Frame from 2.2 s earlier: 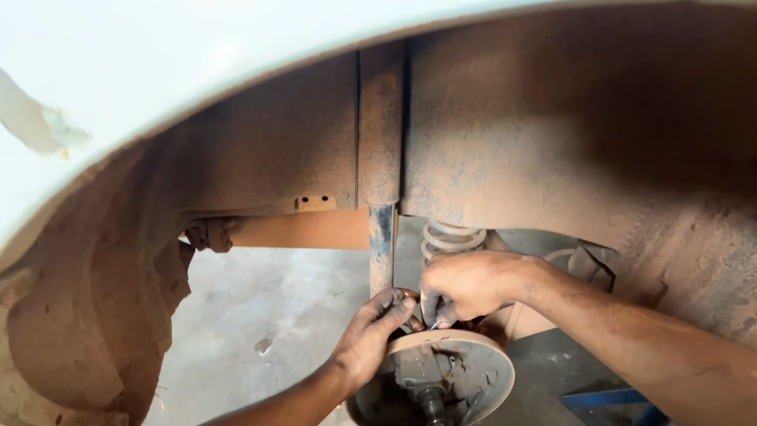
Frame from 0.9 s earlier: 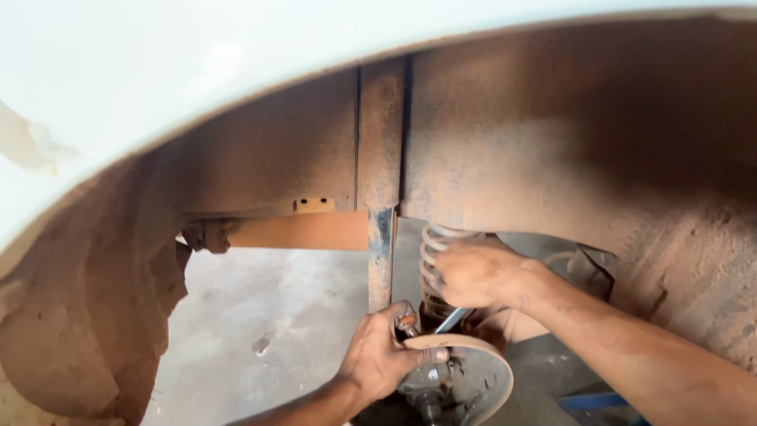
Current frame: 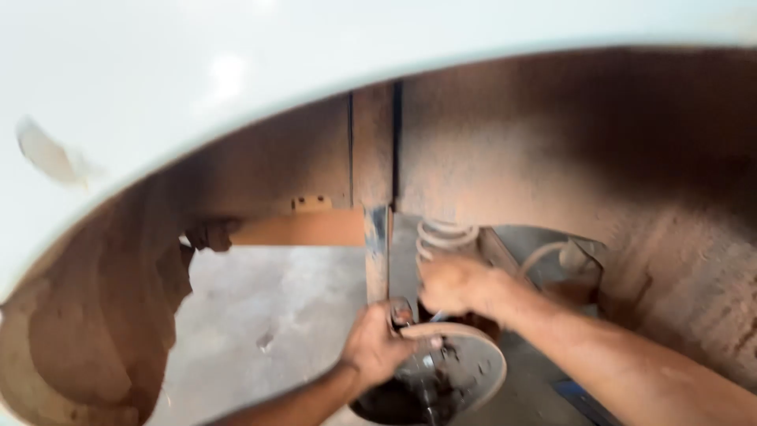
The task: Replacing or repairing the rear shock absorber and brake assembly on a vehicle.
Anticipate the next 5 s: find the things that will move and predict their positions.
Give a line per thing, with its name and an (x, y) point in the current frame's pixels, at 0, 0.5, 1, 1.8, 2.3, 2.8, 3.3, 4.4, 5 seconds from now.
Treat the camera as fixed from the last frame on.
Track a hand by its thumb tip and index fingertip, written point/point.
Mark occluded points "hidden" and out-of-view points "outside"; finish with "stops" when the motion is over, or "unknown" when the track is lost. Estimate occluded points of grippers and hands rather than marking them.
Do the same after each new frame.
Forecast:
left hand: (437, 347)/(402, 336) (436, 351)/(401, 340) (437, 350)/(400, 341) (439, 339)/(397, 327) (441, 340)/(404, 316) (437, 351)/(402, 309) (402, 298)/(393, 294) (413, 306)/(408, 320) (405, 305)/(400, 316)
right hand: (425, 284)/(443, 287) (437, 300)/(449, 303) (439, 313)/(452, 313) (432, 308)/(458, 322) (430, 304)/(455, 290) (418, 302)/(437, 279) (437, 313)/(442, 292) (435, 308)/(462, 297) (438, 314)/(463, 307)

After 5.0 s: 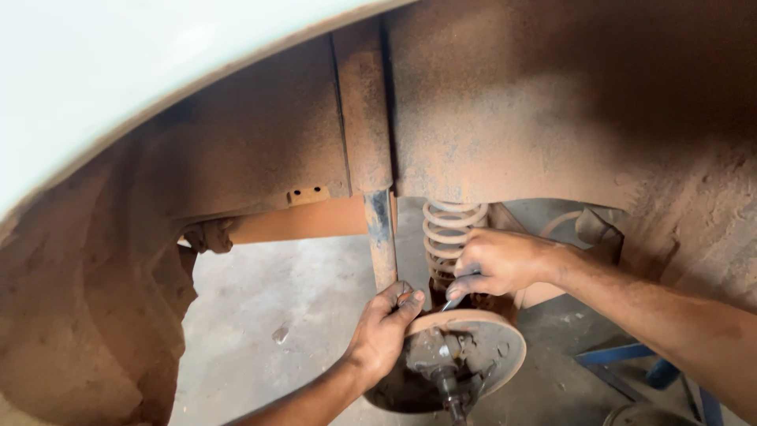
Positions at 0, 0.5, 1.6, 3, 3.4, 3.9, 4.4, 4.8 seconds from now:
silver wrench: (452, 302) hidden (461, 293) (453, 282) hidden hidden hidden (446, 298)
left hand: (420, 292)/(416, 304) (423, 301)/(409, 306) (419, 297)/(407, 291) (420, 301)/(410, 297) (434, 308)/(425, 308) (429, 305)/(405, 313) (430, 301)/(405, 302) (420, 302)/(409, 296)
right hand: (455, 298)/(480, 290) (470, 301)/(474, 303) (450, 293)/(474, 286) (443, 277)/(457, 264) (441, 298)/(461, 284) (446, 294)/(468, 293) (453, 300)/(462, 283) (454, 299)/(448, 288)

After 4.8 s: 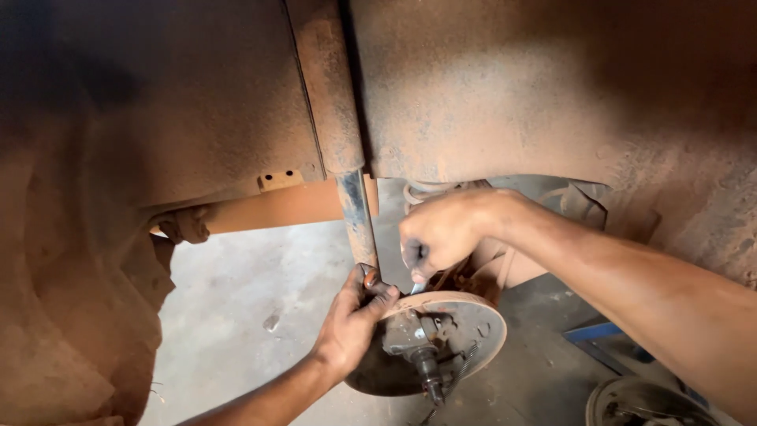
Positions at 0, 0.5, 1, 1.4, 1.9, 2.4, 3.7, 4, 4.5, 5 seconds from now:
silver wrench: (419, 286) (414, 284) (409, 282) (428, 283) (431, 282) (435, 281) hidden (447, 272) (428, 266) (440, 283)
left hand: (394, 291)/(384, 285) (393, 290)/(378, 284) (394, 288)/(384, 266) (392, 291)/(381, 285) (389, 289)/(381, 284) (392, 289)/(386, 282) (385, 289)/(377, 279) (388, 289)/(381, 280) (385, 288)/(381, 280) (391, 291)/(383, 292)
right hand: (425, 287)/(421, 276) (439, 287)/(434, 280) (404, 286)/(392, 273) (436, 286)/(433, 279) (446, 285)/(439, 275) (444, 275)/(443, 273) (469, 293)/(446, 282) (457, 277)/(451, 270) (435, 259)/(435, 254) (446, 281)/(464, 278)

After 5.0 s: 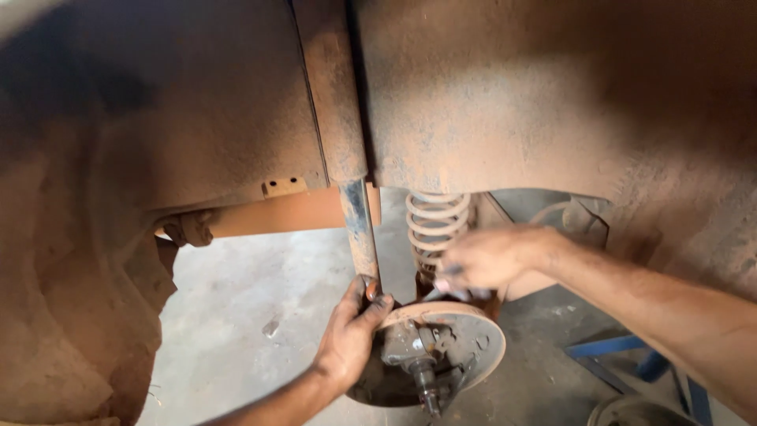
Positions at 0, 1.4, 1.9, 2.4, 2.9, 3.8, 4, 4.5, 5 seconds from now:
silver wrench: (438, 292) (459, 294) (455, 294) (452, 295) (414, 271) (394, 272) (420, 276) (429, 269) (427, 279)
left hand: (388, 300)/(380, 300) (393, 303)/(382, 301) (396, 306)/(382, 309) (395, 305)/(385, 303) (393, 305)/(385, 297) (417, 350)/(387, 282) (416, 347)/(385, 287) (415, 356)/(385, 294) (420, 363)/(386, 303)
right hand: (443, 290)/(461, 288) (468, 299)/(463, 297) (484, 304)/(468, 305) (481, 308)/(459, 298) (416, 257)/(401, 228) (379, 269)/(379, 258) (418, 277)/(421, 261) (446, 265)/(441, 265) (418, 245)/(422, 230)

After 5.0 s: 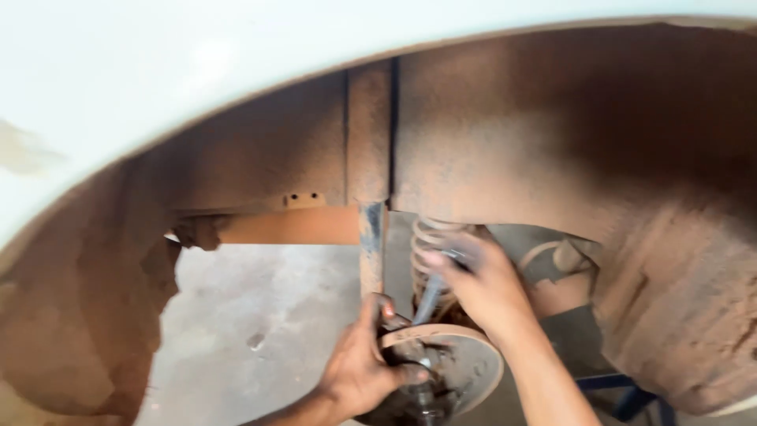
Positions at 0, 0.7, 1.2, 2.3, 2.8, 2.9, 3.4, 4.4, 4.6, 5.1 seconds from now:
silver wrench: (433, 291) (410, 289) (442, 281) (461, 295) (443, 291) (417, 288) (374, 278) (439, 282) (456, 292) (463, 311)
left hand: (423, 372)/(391, 312) (416, 368)/(382, 295) (419, 367)/(391, 308) (424, 371)/(390, 310) (423, 370)/(398, 308) (423, 370)/(398, 306) (420, 362)/(379, 278) (423, 365)/(388, 313) stops
right hand: (425, 258)/(429, 243) (404, 257)/(392, 248) (453, 267)/(450, 249) (468, 291)/(466, 279) (450, 278)/(447, 260) (414, 271)/(417, 245) (372, 298)/(372, 272) (440, 287)/(443, 272) (463, 294)/(457, 286) (472, 318)/(464, 310)

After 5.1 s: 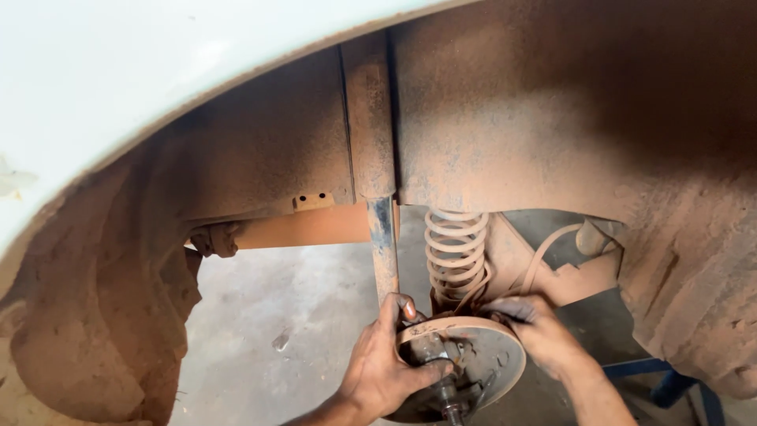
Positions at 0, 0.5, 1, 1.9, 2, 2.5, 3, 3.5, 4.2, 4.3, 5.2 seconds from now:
silver wrench: (485, 312) (472, 293) (485, 310) (445, 284) (445, 287) (461, 285) (481, 309) (470, 302) (460, 287) (457, 287) (501, 292)
right hand: (494, 319)/(486, 311) (480, 281)/(478, 265) (497, 322)/(488, 307) (453, 263)/(441, 234) (450, 268)/(442, 238) (465, 266)/(462, 248) (493, 315)/(482, 305) (482, 296)/(479, 287) (465, 270)/(462, 261) (460, 265)/(458, 255) (494, 297)/(491, 289)

